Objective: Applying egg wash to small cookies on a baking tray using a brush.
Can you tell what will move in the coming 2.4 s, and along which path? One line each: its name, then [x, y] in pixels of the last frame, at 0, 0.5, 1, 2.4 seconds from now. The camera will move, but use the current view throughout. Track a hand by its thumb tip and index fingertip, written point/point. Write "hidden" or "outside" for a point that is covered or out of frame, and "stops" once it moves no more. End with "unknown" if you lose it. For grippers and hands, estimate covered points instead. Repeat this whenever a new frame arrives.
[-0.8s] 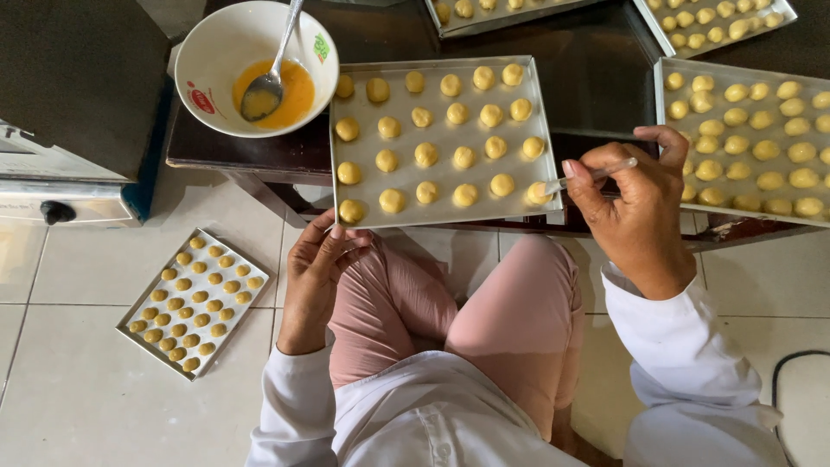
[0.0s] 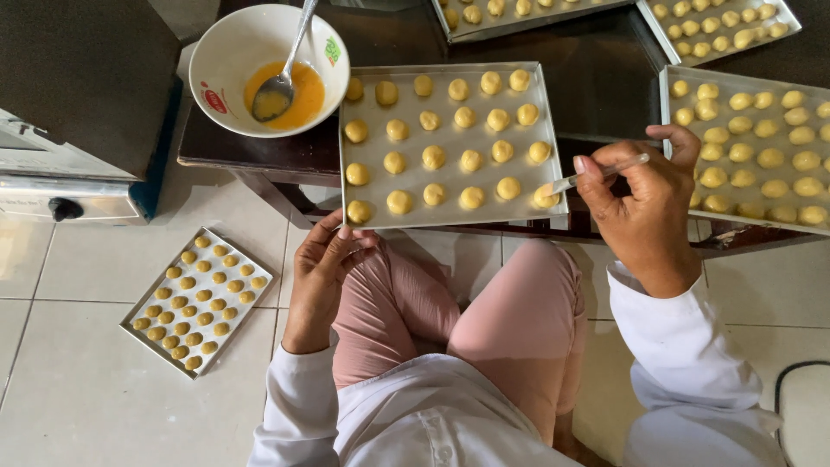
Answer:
metal baking tray of round cookies: [450, 144] [446, 146] [448, 149] [432, 229]
small pastry brush: [594, 175] [512, 133] [529, 136] [594, 262]
left hand: [342, 233]/[350, 212] [343, 230]/[352, 214] [358, 234]/[364, 212] [342, 334]/[355, 304]
right hand: [583, 162]/[592, 175] [494, 125]/[508, 133] [513, 124]/[521, 133] [631, 305]/[623, 284]

